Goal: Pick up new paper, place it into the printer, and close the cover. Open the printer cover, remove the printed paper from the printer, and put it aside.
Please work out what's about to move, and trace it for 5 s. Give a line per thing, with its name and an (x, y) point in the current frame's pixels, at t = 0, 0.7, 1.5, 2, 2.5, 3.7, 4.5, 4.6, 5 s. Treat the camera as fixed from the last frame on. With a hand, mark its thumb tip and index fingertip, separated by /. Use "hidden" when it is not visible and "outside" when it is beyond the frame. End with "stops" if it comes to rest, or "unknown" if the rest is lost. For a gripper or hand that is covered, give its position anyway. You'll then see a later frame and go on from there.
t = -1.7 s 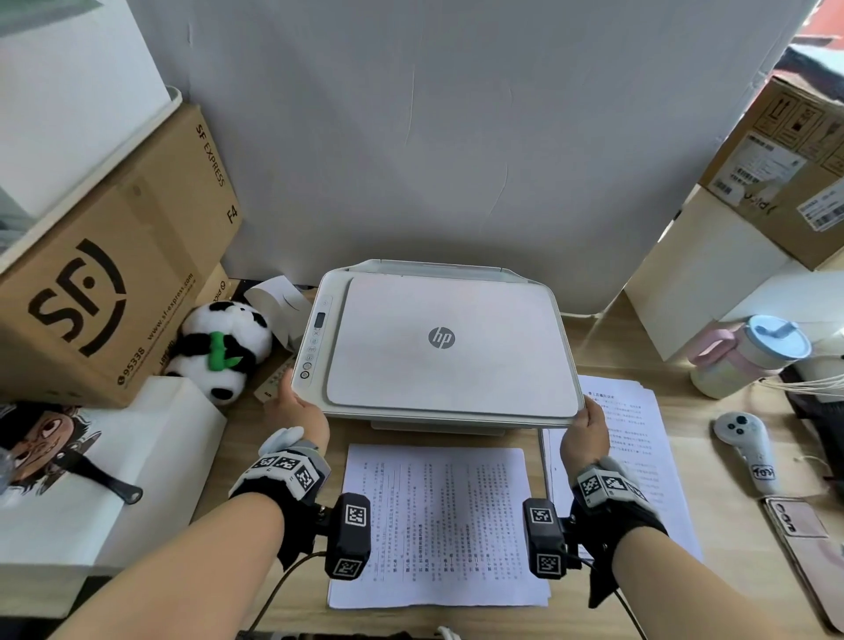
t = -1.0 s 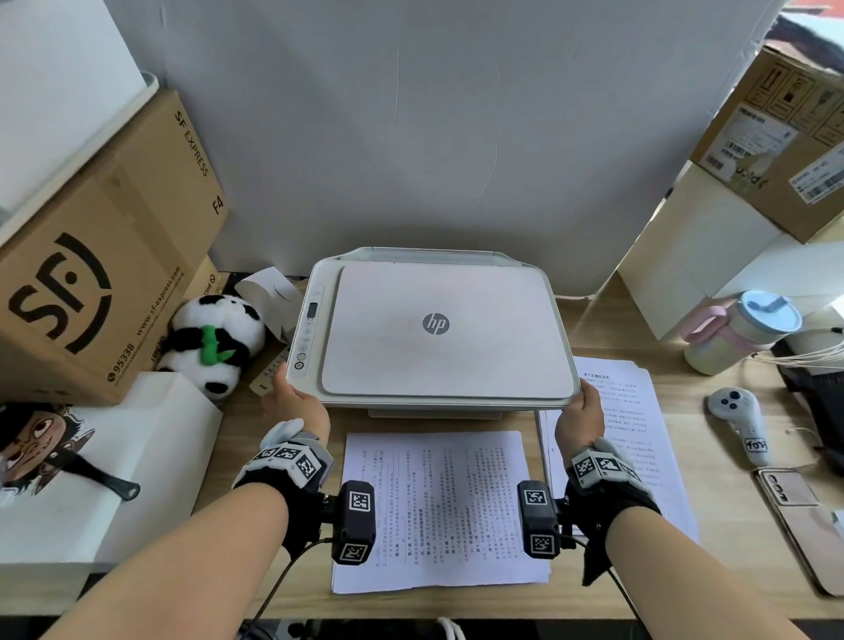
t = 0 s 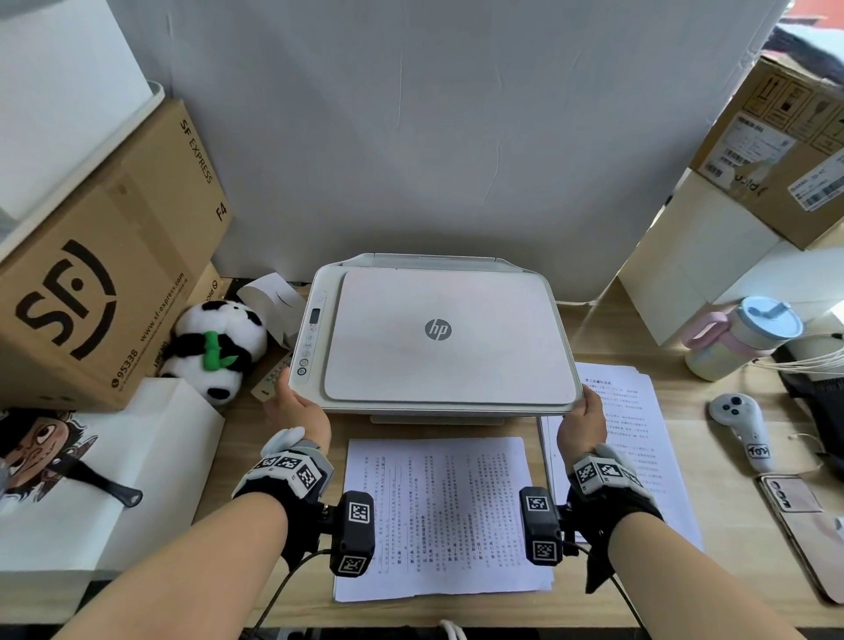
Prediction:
white HP printer cover: (444, 335) (444, 335) (444, 335) (445, 335) (457, 267) (452, 190) stops
paper sheet with gray text blocks: hidden hidden hidden hidden (438, 334) (432, 334) (452, 316) (453, 329) (445, 370)
left hand: (290, 395)/(284, 367) (289, 395)/(283, 369) (289, 376)/(286, 353) (326, 355)/(326, 365) (311, 240)/(323, 245) (324, 306)/(335, 298) (342, 300)/(369, 300) (334, 304)/(369, 316) (355, 372)/(357, 337)
right hand: (585, 397)/(579, 385) (585, 397)/(579, 386) (585, 397)/(579, 386) (584, 400)/(577, 387) (603, 366)/(608, 357) (504, 349)/(524, 330) (551, 340)/(549, 324) (552, 342)/(544, 327) (538, 372)/(549, 351)

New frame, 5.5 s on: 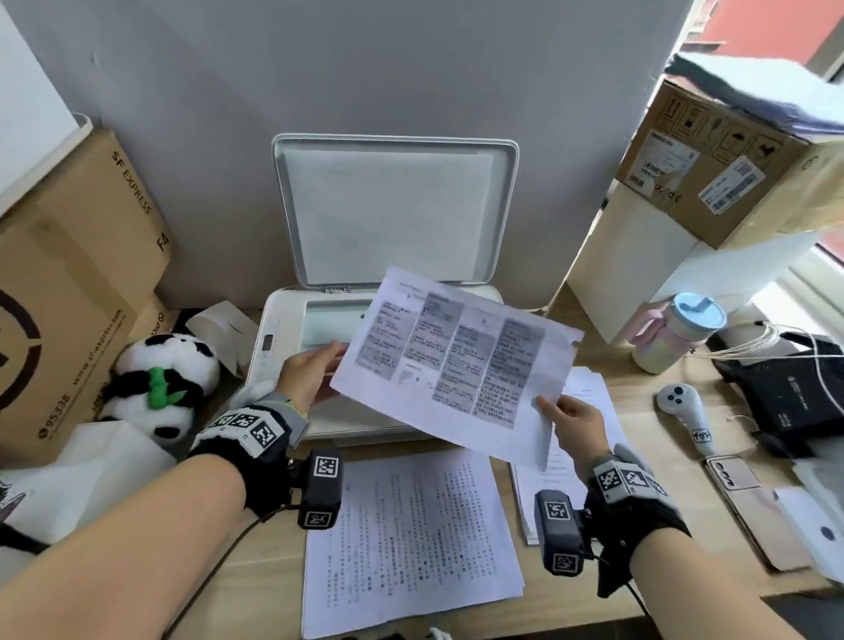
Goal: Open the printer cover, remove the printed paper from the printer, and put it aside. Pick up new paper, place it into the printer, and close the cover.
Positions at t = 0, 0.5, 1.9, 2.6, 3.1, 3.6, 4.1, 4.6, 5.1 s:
paper sheet with gray text blocks: (455, 364) (584, 389) (562, 440) stops
paper sheet with lines of text: (406, 538) (406, 538) (406, 538) (415, 535) (430, 533) (457, 496) (420, 330) (394, 354) (392, 355)
left hand: (338, 343)/(349, 352) (401, 448)/(402, 473) (315, 502)/(308, 510) (326, 496)/(311, 506) (316, 506)/(306, 499) (368, 462)/(348, 475) (279, 270)/(303, 295) (303, 371)/(301, 366) (335, 389)/(329, 359)
right hand: (539, 401)/(541, 413) (580, 472)/(590, 477) (493, 485)/(494, 486) (503, 487)/(506, 507) (513, 506)/(504, 499) (551, 445)/(544, 449) (533, 317)/(526, 310) (484, 365)/(477, 358) (464, 379)/(467, 361)

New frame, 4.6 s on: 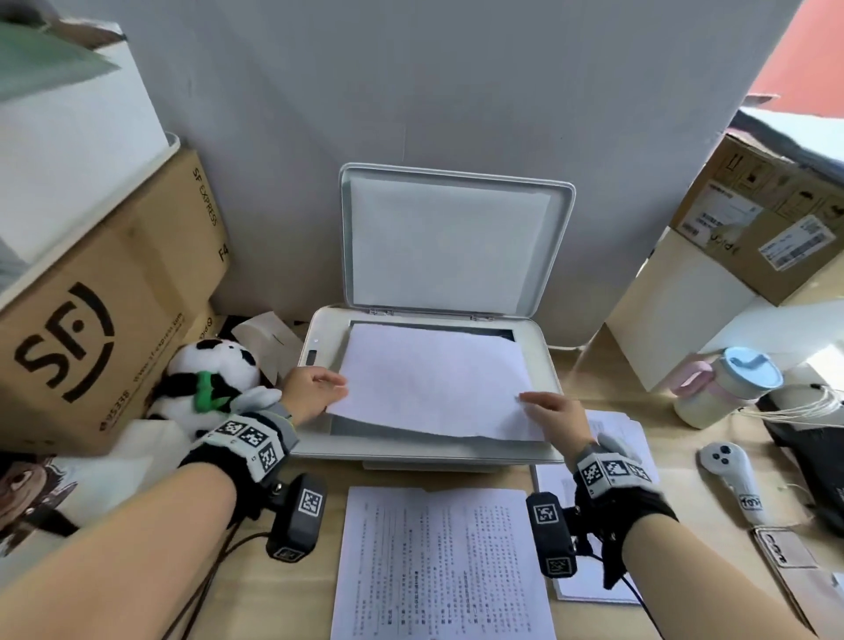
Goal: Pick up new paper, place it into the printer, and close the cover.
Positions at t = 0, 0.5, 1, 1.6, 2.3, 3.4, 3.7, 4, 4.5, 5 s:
white HP printer cover: (451, 241) (451, 241) (451, 241) (451, 241) (448, 240) (440, 380) stops
left hand: (346, 391)/(344, 385) (374, 412)/(369, 380) (376, 405)/(372, 372) (380, 394)/(370, 359) (341, 242)/(337, 223) (303, 374)/(304, 390) (304, 378)/(301, 386) (288, 382)/(295, 402) (281, 423)/(284, 410) (280, 435)/(275, 417)
right hand: (526, 404)/(519, 395) (503, 415)/(506, 397) (499, 407)/(505, 385) (514, 400)/(516, 380) (558, 398)/(552, 384) (581, 411)/(564, 409) (574, 412)/(564, 407) (579, 427)/(571, 416) (577, 442)/(570, 427) (577, 442)/(572, 432)

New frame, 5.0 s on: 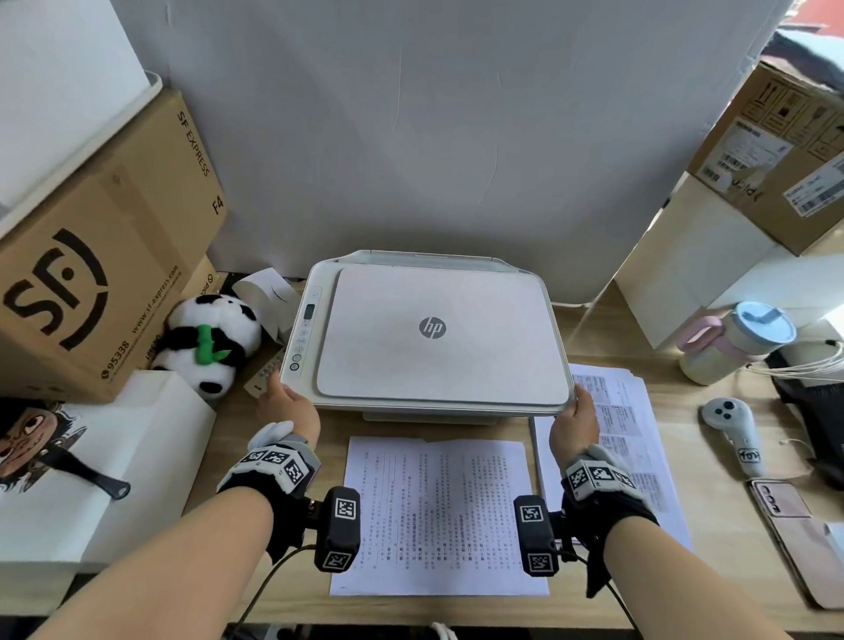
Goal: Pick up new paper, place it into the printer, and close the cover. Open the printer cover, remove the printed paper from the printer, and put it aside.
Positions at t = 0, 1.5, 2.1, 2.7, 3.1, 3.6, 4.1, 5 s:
white HP printer cover: (438, 333) (438, 333) (438, 333) (438, 333) (439, 334) (445, 295) (450, 205) (449, 190)
left hand: (280, 386)/(275, 369) (279, 386)/(276, 370) (279, 386)/(277, 370) (284, 386)/(265, 364) (320, 343)/(305, 335) (304, 266)/(317, 283) (341, 168)/(345, 165) (340, 294)/(341, 281)
right hand: (574, 394)/(570, 385) (575, 394)/(569, 383) (574, 394)/(568, 383) (575, 395)/(570, 383) (576, 397)/(571, 384) (575, 398)/(574, 383) (547, 361)/(542, 345) (512, 341)/(517, 339)

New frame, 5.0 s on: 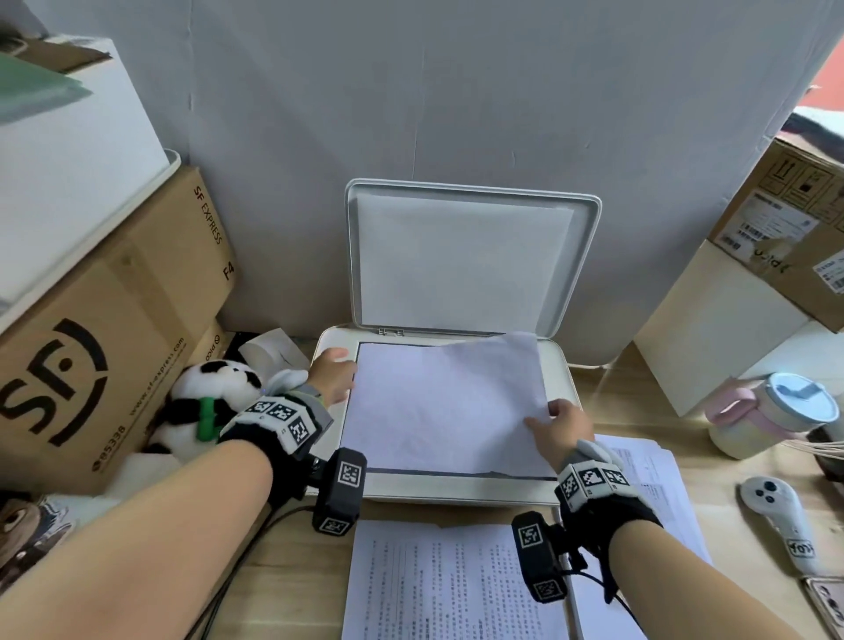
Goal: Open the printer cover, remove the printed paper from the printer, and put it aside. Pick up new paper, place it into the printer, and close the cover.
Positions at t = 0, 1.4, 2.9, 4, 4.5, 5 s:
paper sheet with lines of text: (447, 405) (438, 428) (654, 510) (636, 541) stops
left hand: (349, 367)/(350, 352) (347, 443)/(339, 398) (407, 551)/(407, 570) (339, 563)/(342, 565) (352, 579)/(341, 566) (344, 572)/(358, 571)
right hand: (531, 419)/(536, 416) (550, 457)/(547, 448) (669, 618)/(674, 620) (562, 584)/(551, 591) (540, 600)/(545, 597) (581, 597)/(575, 594)

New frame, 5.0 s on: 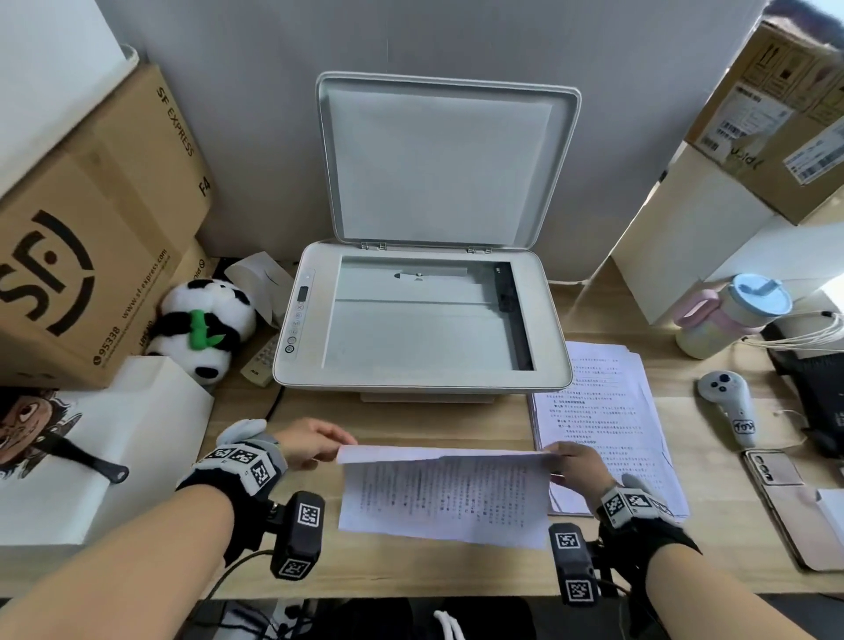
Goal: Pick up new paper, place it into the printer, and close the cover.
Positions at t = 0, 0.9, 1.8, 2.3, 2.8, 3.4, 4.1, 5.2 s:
white HP printer cover: (442, 164) (442, 164) (442, 164) (442, 164) (442, 164) (442, 164) (441, 281) (435, 317)
paper sheet with lines of text: (446, 488) (428, 273) (422, 308) (424, 306) (424, 306) (428, 315) (428, 315) hidden
left hand: (340, 453)/(352, 451) (306, 261)/(338, 268) (372, 335)/(366, 304) (379, 336)/(371, 306) (377, 332)/(367, 297) (337, 181)/(313, 157) (312, 255)/(321, 262) (288, 312)/(296, 325)
right hand: (549, 467)/(543, 463) (558, 289)/(528, 280) (487, 339)/(497, 312) (486, 334)/(499, 304) (489, 333)/(504, 300) (534, 314)/(536, 307) (588, 290)/(569, 298) (572, 349)/(563, 345)

